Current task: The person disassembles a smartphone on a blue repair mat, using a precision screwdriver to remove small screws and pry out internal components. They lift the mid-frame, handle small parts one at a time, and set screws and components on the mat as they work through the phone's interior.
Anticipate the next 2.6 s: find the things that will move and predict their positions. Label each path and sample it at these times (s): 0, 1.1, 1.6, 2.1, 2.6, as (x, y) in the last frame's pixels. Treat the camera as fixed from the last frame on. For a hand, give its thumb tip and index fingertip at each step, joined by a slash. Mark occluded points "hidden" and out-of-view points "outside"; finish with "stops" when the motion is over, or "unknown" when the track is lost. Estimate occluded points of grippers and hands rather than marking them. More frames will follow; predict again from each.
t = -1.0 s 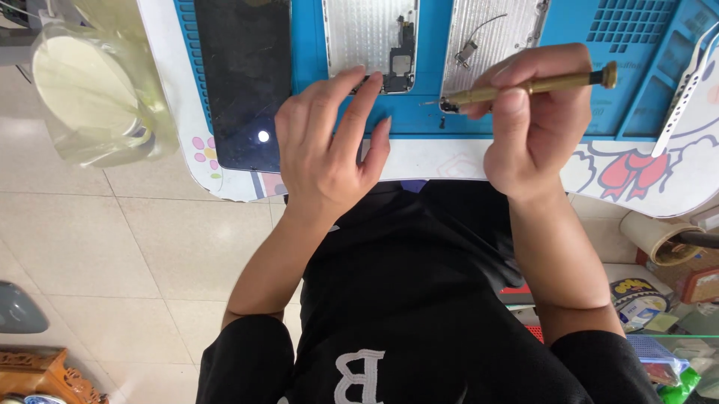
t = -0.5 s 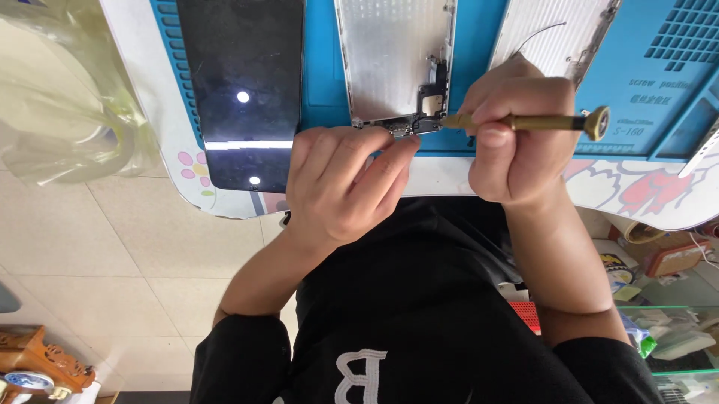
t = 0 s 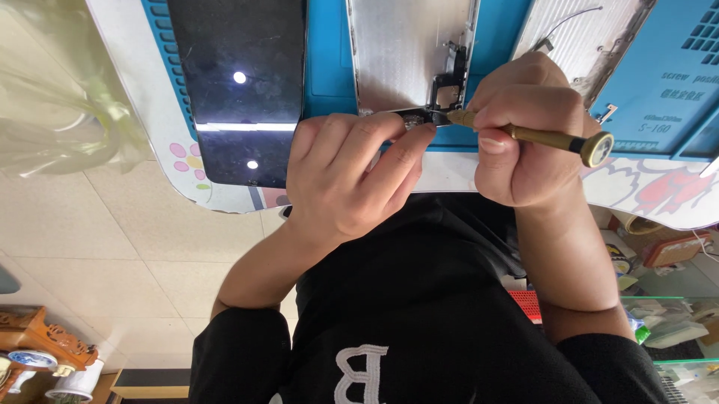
brass precision screwdriver: (526, 134) (506, 154) (481, 193) hidden hidden
left hand: (406, 141)/(430, 125) (408, 139)/(431, 124) (409, 140)/(426, 129) (417, 149)/(423, 142) (419, 153)/(423, 152)
right hand: (479, 132)/(497, 108) (451, 142)/(477, 122) (450, 143)/(456, 133) (437, 186)/(500, 196) (452, 186)/(521, 162)

